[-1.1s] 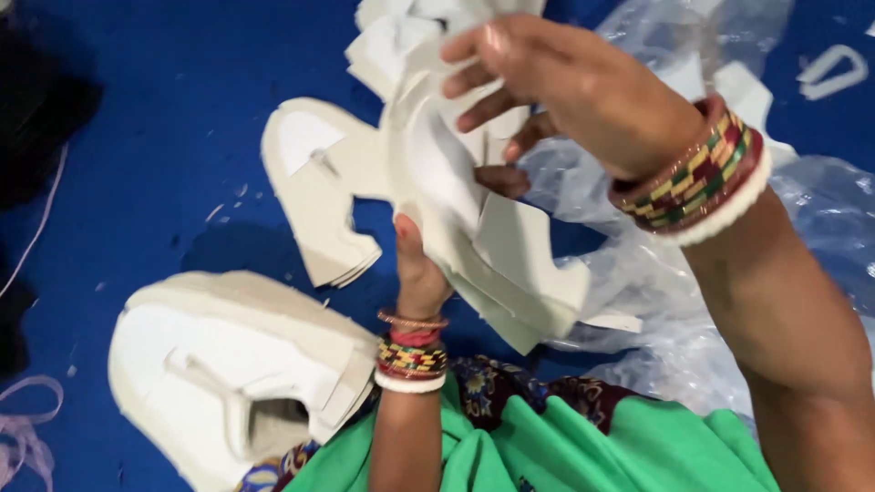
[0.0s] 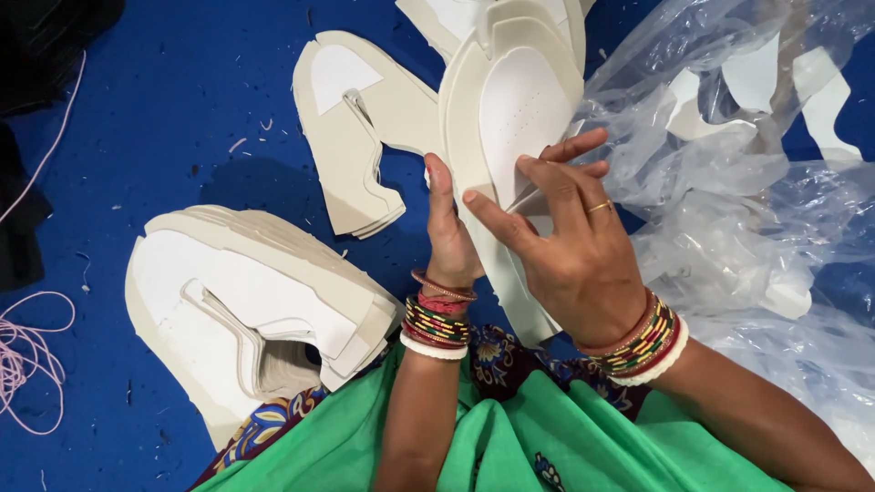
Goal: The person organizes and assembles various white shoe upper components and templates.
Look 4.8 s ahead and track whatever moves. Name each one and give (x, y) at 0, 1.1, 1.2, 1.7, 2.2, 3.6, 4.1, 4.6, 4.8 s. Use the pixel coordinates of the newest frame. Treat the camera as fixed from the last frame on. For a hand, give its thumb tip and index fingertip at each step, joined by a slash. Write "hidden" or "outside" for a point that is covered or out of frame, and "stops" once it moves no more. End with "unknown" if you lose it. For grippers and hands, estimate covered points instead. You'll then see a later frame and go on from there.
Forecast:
stack of cream and white shoe uppers: (509, 144) (516, 156) (514, 156) (502, 166) (495, 154) (343, 200) (379, 197) (359, 436) (435, 479)
left hand: (406, 158)/(543, 109) (402, 189)/(540, 124) (409, 190)/(541, 128) (429, 176)/(526, 129) (424, 175)/(500, 142) (363, 232)/(400, 191) (335, 284)/(373, 217) (309, 483)/(317, 433) outside
right hand: (522, 224)/(477, 193) (533, 231)/(478, 197) (533, 229)/(486, 194) (487, 263)/(525, 159) (579, 208)/(574, 127) outside (506, 166)/(468, 41) unknown

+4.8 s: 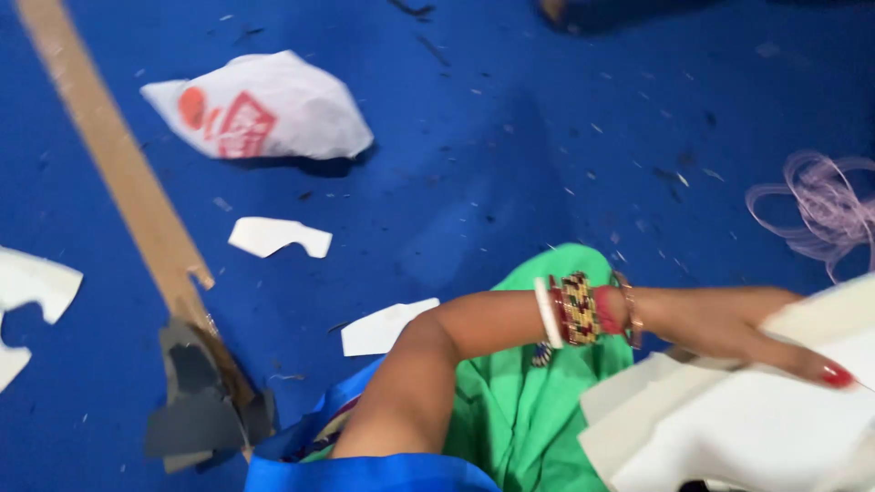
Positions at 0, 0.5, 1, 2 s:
stack of cream and white shoe uppers: (752, 417) (365, 308) (398, 257) (398, 257)
small white curved shoe panel: (278, 235) (278, 235) (278, 235) (331, 204)
left hand: (825, 378)/(830, 381) (327, 316)/(339, 306) (325, 261)/(332, 268) (311, 206)/(317, 190)

